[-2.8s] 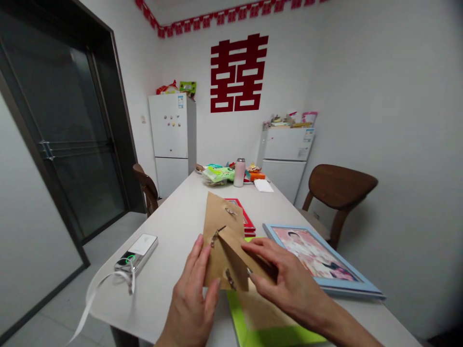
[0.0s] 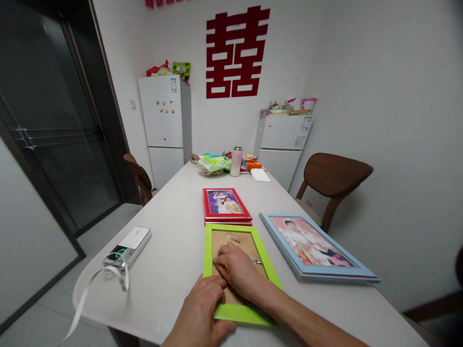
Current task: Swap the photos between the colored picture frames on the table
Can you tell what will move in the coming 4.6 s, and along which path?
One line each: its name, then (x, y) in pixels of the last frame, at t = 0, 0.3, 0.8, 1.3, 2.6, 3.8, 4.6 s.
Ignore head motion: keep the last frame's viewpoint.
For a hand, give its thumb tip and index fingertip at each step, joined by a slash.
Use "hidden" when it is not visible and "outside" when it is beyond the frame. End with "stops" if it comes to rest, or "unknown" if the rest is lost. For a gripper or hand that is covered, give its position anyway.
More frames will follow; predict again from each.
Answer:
green picture frame: (238, 267) (238, 267) (238, 267) (238, 267) (238, 267) (338, 229) (299, 236)
woman's photo with beige paper insert: hidden hidden hidden hidden hidden (326, 228) (296, 235)
left hand: (228, 324)/(232, 299) (228, 327)/(230, 302) (227, 325)/(229, 305) (227, 325)/(231, 302) (234, 326)/(232, 295) (314, 241)/(288, 222) (234, 219)/(231, 210)
right hand: (218, 263)/(219, 273) (241, 286)/(234, 288) (247, 300)/(237, 305) (252, 305)/(237, 307) (228, 227)/(228, 229) (343, 227)/(329, 218) (326, 243)/(326, 234)

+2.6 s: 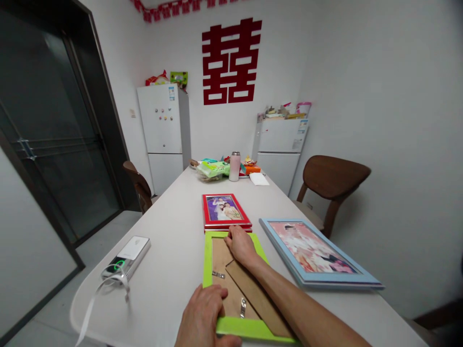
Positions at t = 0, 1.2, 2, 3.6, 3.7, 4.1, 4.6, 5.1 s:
green picture frame: (242, 280) (323, 235) (297, 243) stops
woman's photo with beige paper insert: hidden (321, 234) (295, 241) (299, 242) stops
red picture frame: (224, 209) (224, 209) (226, 207) (224, 288) (223, 288) (228, 295) stops
left hand: (236, 341)/(233, 308) (313, 249)/(286, 229) (234, 226)/(230, 217) unknown
right hand: (227, 235)/(228, 236) (342, 233)/(328, 223) (327, 249)/(326, 239) (244, 323)/(239, 280) (244, 315)/(238, 279) (244, 266)/(239, 271) (218, 269)/(215, 270) (212, 256)/(211, 260)

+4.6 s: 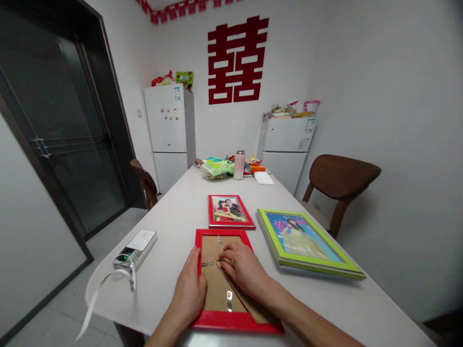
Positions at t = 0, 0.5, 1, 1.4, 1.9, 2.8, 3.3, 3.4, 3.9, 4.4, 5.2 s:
red picture frame: (228, 274) (228, 274) (228, 274) (228, 274) (228, 274) (228, 274) (228, 274) (228, 274) (239, 271) stops
brown backing board with stand: (228, 272) (228, 272) (228, 272) (228, 272) (234, 277) (206, 273) (168, 272) (167, 272) (168, 271) (171, 275) (171, 275)
purple wedding photo with beige paper insert: hidden hidden hidden hidden hidden (238, 278) (226, 286) (227, 285) (237, 260) (239, 269) (198, 258)
left hand: (200, 274)/(200, 248) (200, 275)/(201, 249) (202, 275)/(205, 249) (203, 277)/(206, 250) (212, 273)/(208, 251) (190, 261)/(190, 266) (158, 259)/(159, 264) (157, 258)/(159, 263) (158, 259)/(157, 250) (231, 300)/(228, 269) (188, 270)/(179, 244)
right hand: (222, 260)/(219, 262) (216, 249)/(215, 253) (225, 252)/(219, 243) (229, 306)/(223, 303) (243, 283)/(233, 263) (239, 282)/(233, 286) (243, 316)/(234, 276) outside/(225, 297) (264, 288)/(258, 295) (270, 279)/(264, 260) (266, 270)/(260, 250)

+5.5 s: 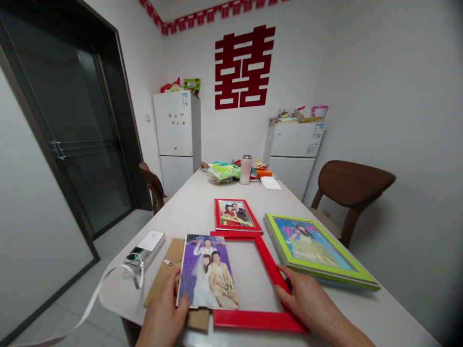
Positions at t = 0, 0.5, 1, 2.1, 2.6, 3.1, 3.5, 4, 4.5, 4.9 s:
brown backing board with stand: (179, 279) (179, 279) (179, 279) (179, 279) (182, 274) (181, 273) (226, 272) (245, 270) stops
purple wedding photo with beige paper insert: (207, 271) (209, 271) (231, 257) (246, 269) (246, 272) (246, 272) (246, 272) hidden hidden hidden
left hand: (185, 292)/(183, 270) (212, 308)/(212, 270) (223, 261)/(221, 248) (234, 310)/(231, 276) (171, 313)/(169, 279) (165, 311)/(169, 275) (215, 317)/(211, 271) (241, 308)/(239, 281) (250, 323)/(239, 290) (248, 331)/(237, 304)
right hand: (280, 283)/(273, 270) (227, 262)/(221, 255) (247, 247)/(239, 241) (254, 252)/(253, 249) (214, 285)/(214, 266) (194, 297)/(191, 258) (258, 294)/(242, 258) (273, 298)/(260, 274) (266, 277)/(255, 268) (263, 269)/(261, 272)

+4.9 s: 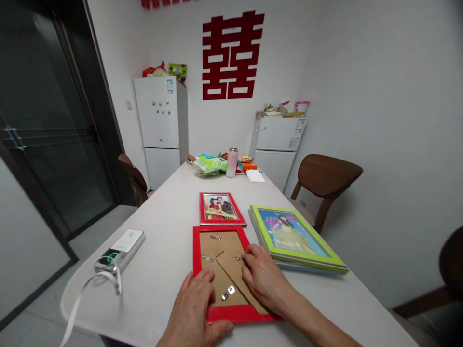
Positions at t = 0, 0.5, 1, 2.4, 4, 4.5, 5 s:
red picture frame with couple photo: (221, 208) (221, 208) (221, 208) (221, 208) (223, 207) (221, 271) (218, 269)
left hand: (227, 330)/(217, 302) (226, 326)/(217, 305) (225, 327)/(216, 306) (233, 332)/(221, 297) (233, 235)/(228, 220) unknown
right hand: (244, 263)/(242, 266) (231, 305)/(221, 299) (225, 281)/(213, 277) (222, 229)/(221, 233) (270, 237)/(261, 224) (247, 266)/(240, 247) (257, 259)/(250, 239)

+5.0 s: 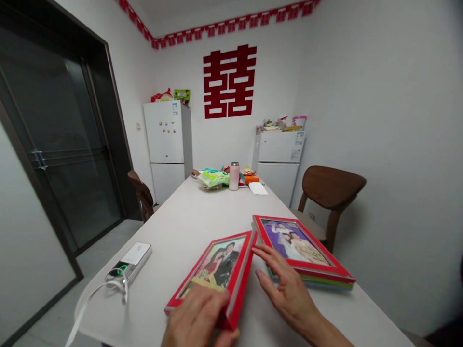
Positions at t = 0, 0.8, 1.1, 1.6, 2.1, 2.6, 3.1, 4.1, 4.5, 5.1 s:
red picture frame with couple photo: (217, 273) (217, 273) (216, 274) (220, 277) (220, 277) (220, 277) (220, 277) (220, 277) (220, 277) (226, 279)
brown backing board with stand: hidden (219, 271) (218, 274) (221, 274) (221, 274) (221, 274) (221, 274) (220, 266) (176, 272) (174, 279)
left hand: (223, 315)/(226, 286) (189, 296)/(188, 282) (191, 306)/(195, 290) (199, 296)/(199, 276) (198, 297)/(200, 278) (193, 301)/(199, 277) (194, 303)/(201, 278) (202, 287)/(199, 266) (164, 273)/(168, 268) (160, 284)/(159, 269)
right hand: (257, 270)/(250, 251) (226, 290)/(222, 272) (227, 296)/(221, 276) (216, 293)/(213, 292) (202, 259)/(202, 262) (243, 267)/(238, 272) (219, 247)/(218, 250) (227, 273)/(222, 255) (233, 269)/(231, 256) (256, 280)/(251, 254)

